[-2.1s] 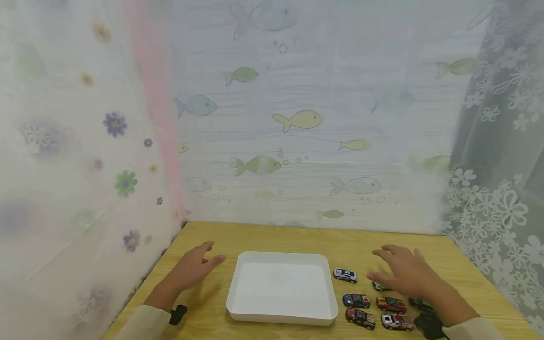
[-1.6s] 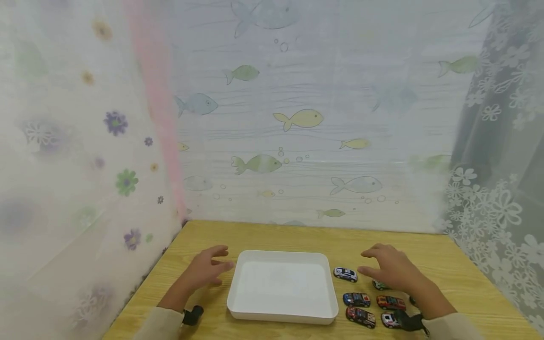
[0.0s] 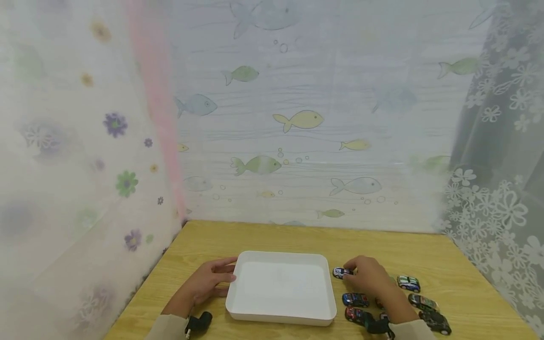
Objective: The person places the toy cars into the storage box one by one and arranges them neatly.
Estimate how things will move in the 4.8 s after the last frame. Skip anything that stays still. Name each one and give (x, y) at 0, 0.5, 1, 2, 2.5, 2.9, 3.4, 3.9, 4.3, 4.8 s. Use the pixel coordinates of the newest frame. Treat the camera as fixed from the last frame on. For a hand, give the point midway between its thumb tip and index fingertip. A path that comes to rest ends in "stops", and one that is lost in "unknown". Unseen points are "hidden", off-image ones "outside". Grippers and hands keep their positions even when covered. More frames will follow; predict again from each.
white and blue toy car: (343, 273) (343, 273) (342, 273) (338, 270) (340, 269) (334, 261) (323, 256) (299, 254) (282, 258) (267, 261)
right hand: (341, 274) (342, 275) (341, 276) (336, 272) (338, 270) (333, 263) (322, 258) (298, 258) (282, 260) (267, 264)

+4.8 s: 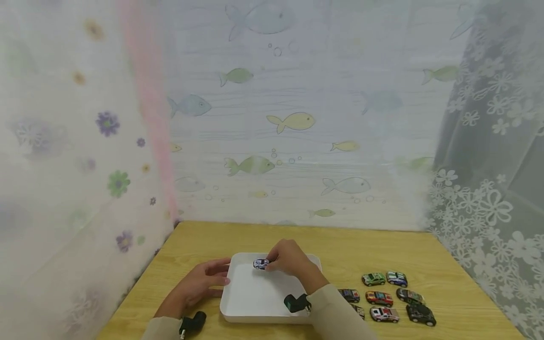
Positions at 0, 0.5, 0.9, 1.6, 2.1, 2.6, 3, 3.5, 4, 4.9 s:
white and blue toy car: (264, 264) (255, 271) stops
right hand: (264, 267) (256, 272) (253, 272) (254, 270) (269, 265) (295, 258) (316, 262) (336, 269) (343, 281) (344, 292)

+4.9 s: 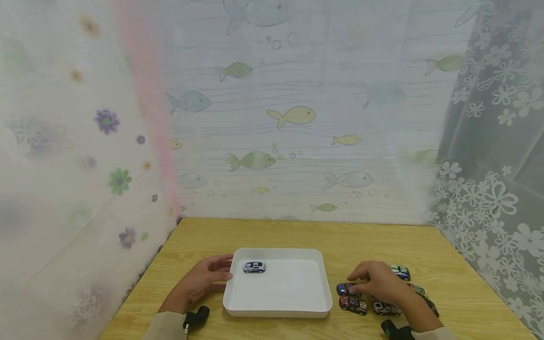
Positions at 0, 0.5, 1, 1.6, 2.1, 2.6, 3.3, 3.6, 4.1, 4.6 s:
blue toy car with orange rear: (349, 289) (349, 289) (348, 289) (345, 282) (339, 275) (326, 270) (311, 267) (305, 267) (293, 265) (281, 267)
right hand: (345, 286) (345, 289) (344, 288) (342, 281) (335, 274) (323, 269) (308, 267) (302, 267) (290, 266) (278, 268)

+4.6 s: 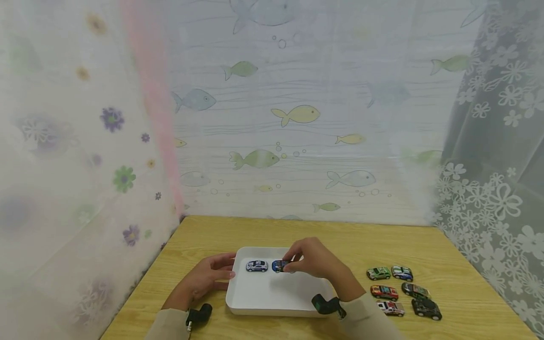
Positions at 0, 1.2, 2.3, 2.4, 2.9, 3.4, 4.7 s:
blue toy car with orange rear: (284, 266) (264, 270) (256, 278) stops
right hand: (281, 267) (262, 272) (254, 276) (254, 276) (253, 277) (253, 277) (285, 268)

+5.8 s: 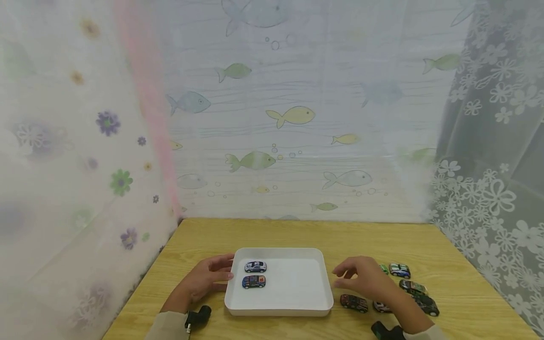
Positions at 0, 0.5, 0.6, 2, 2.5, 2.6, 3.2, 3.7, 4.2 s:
dark red and black toy car: (354, 303) (354, 303) (354, 303) (355, 302) (356, 301) (355, 300) (349, 289) (337, 281) (325, 276)
right hand: (330, 278) (342, 287) (343, 288) (348, 301) (348, 300) (348, 299) (342, 289) (331, 282) (319, 279)

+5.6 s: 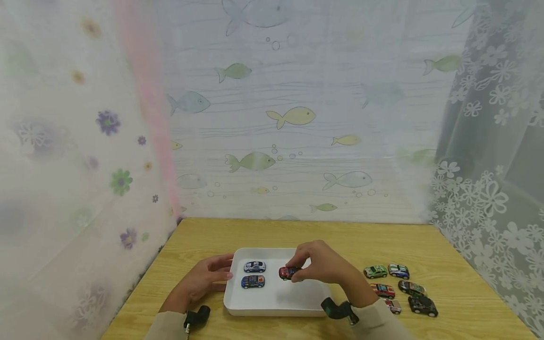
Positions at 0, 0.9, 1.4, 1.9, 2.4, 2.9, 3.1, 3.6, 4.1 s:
dark red and black toy car: (292, 273) (274, 278) (266, 283) (259, 289) (255, 293) (254, 296) (253, 297) stops
right hand: (287, 275) (269, 278) (259, 282) (253, 288) (249, 293) (247, 296) stops

